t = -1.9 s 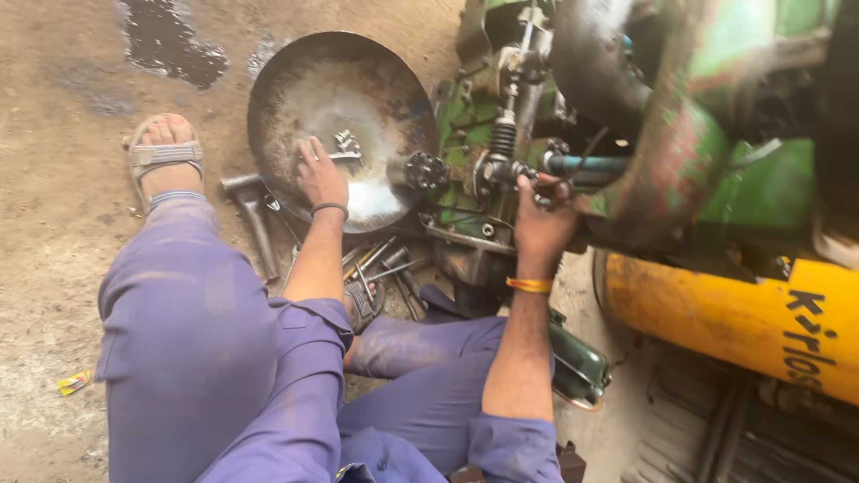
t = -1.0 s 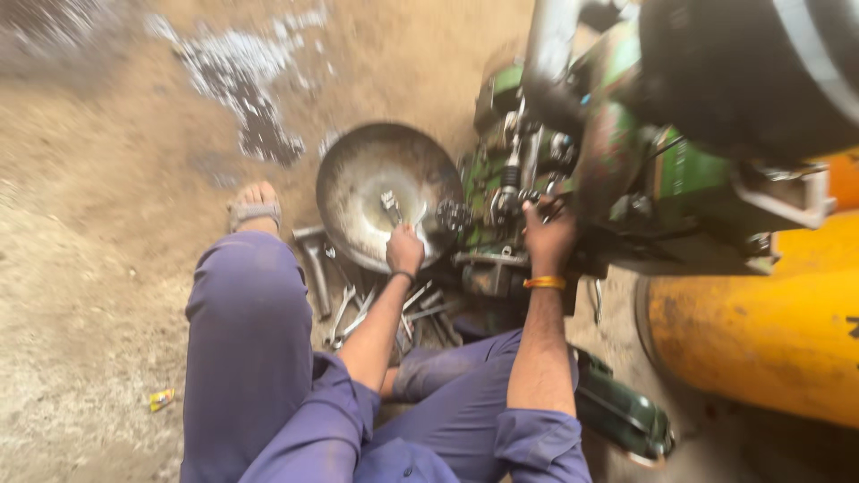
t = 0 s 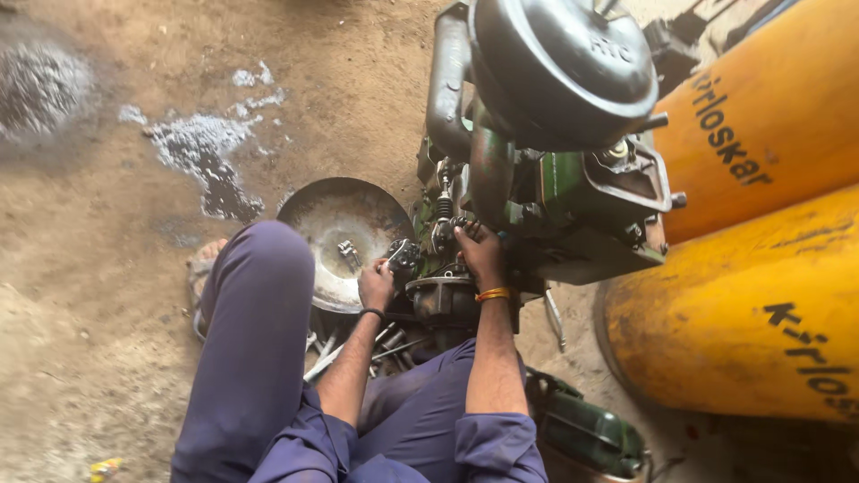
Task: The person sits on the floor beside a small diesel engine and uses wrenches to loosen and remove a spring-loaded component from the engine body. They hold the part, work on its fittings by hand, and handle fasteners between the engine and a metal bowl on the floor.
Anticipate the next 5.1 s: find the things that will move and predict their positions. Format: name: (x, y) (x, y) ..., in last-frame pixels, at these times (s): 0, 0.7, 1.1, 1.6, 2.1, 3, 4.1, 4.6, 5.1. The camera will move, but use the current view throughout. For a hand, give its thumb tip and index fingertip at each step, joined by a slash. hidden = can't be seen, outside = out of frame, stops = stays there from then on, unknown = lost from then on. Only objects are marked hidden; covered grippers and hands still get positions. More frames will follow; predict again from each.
small silver open-end wrench: (392, 258) (379, 265) (374, 267) (399, 274) (420, 274) (418, 261) (419, 254) stops
left hand: (387, 261)/(387, 259) (373, 272)/(375, 272) (381, 287)/(385, 278) (396, 281)/(387, 286) (412, 275)/(410, 276) (416, 261)/(408, 275) (434, 267)/(416, 277) stops
right hand: (458, 228)/(460, 232) (451, 238)/(463, 243) (451, 236)/(465, 242) (460, 234)/(475, 224) (458, 234)/(468, 222) (446, 251)/(469, 234) (447, 240)/(463, 221) stops

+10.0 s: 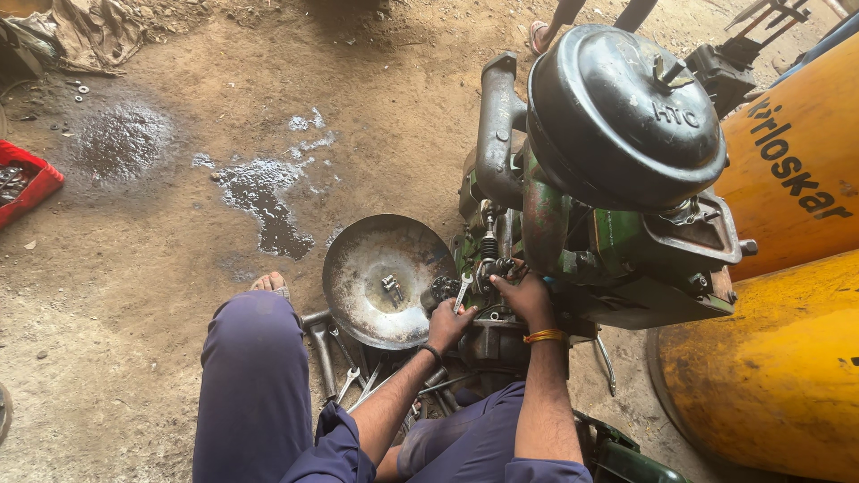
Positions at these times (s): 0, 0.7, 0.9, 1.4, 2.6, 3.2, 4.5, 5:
right hand: (493, 278)/(509, 264) (494, 278)/(508, 265) (493, 277)/(508, 265) (496, 277)/(513, 262) (497, 274)/(513, 261) (493, 278)/(505, 272) (489, 279)/(506, 271) (484, 284)/(504, 282)

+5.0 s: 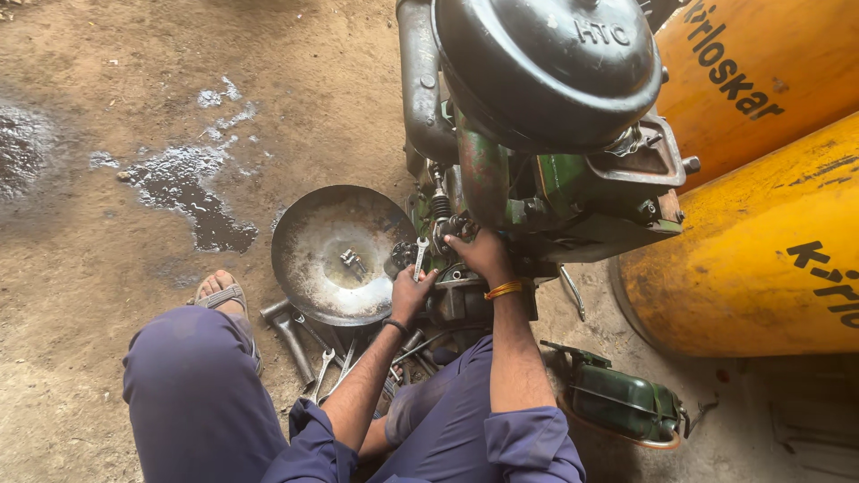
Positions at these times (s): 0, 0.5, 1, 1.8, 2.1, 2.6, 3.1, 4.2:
small silver open-end wrench: (419, 259) (421, 255) (419, 259) (430, 259) (441, 267) (428, 267) (428, 270) (423, 258)
left hand: (434, 273)/(420, 284) (437, 266)/(423, 277) (435, 270)/(421, 279) (423, 263)/(424, 268) (437, 269)/(437, 273) (436, 267)/(434, 282) (435, 299)/(448, 295) (419, 255)/(420, 255)
right hand: (447, 240)/(467, 235) (449, 233)/(468, 217) (447, 238)/(470, 223) (476, 238)/(481, 220) (472, 236)/(479, 218) (456, 236)/(476, 241) (448, 236)/(455, 227) (447, 230)/(461, 230)

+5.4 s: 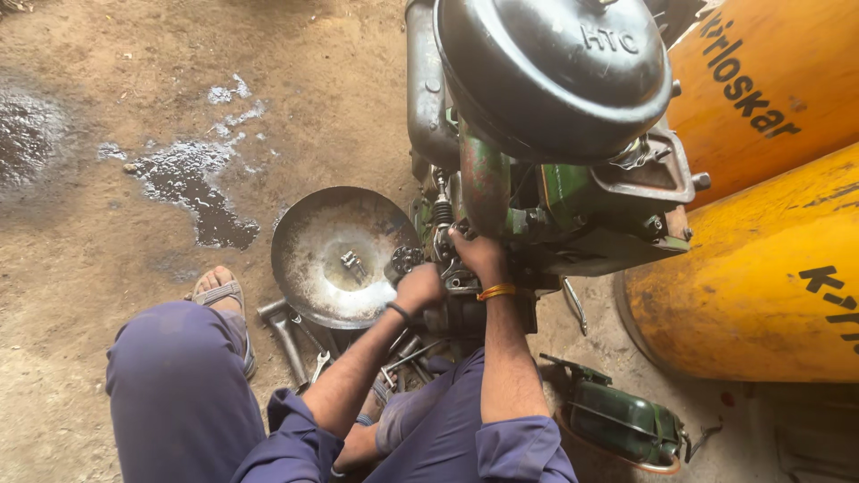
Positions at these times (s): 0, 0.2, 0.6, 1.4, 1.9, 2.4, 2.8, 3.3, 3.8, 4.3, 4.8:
small silver open-end wrench: (444, 271) (431, 267) (429, 263) (411, 232) (427, 176) (472, 191) (474, 182) (459, 198) stops
left hand: (437, 284)/(432, 279) (419, 268)/(418, 268) (421, 260)/(419, 258) (416, 240)/(408, 237) (432, 170)/(442, 185) (480, 189)/(483, 200) (481, 186)/(481, 196) (464, 184)/(477, 206) (475, 189)/(467, 209) (477, 186)/(470, 199) (480, 187)/(470, 190)
right hand: (451, 230)/(474, 235) (455, 235)/(472, 251) (457, 236)/(480, 245) (473, 235)/(483, 224) (501, 232)/(497, 224) (513, 233)/(507, 229) (509, 235)/(504, 232) stops

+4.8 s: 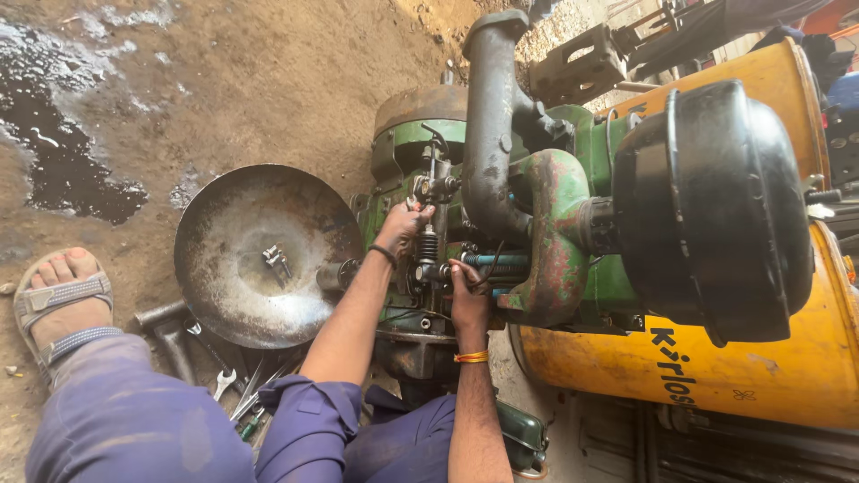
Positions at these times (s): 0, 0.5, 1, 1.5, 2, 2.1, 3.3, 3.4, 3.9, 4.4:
small silver open-end wrench: (411, 207) (413, 206) (407, 206) (397, 209) (379, 264) (375, 275) (413, 206) (418, 208) (417, 199) (416, 201)
left hand: (438, 203)/(426, 203) (439, 203)/(427, 204) (437, 203)/(416, 210) (400, 185)/(409, 194) (387, 192)/(389, 207) (335, 224)/(339, 242) (424, 210)/(422, 228) (428, 214)/(425, 228) (430, 212)/(422, 216) (422, 210)/(415, 221)

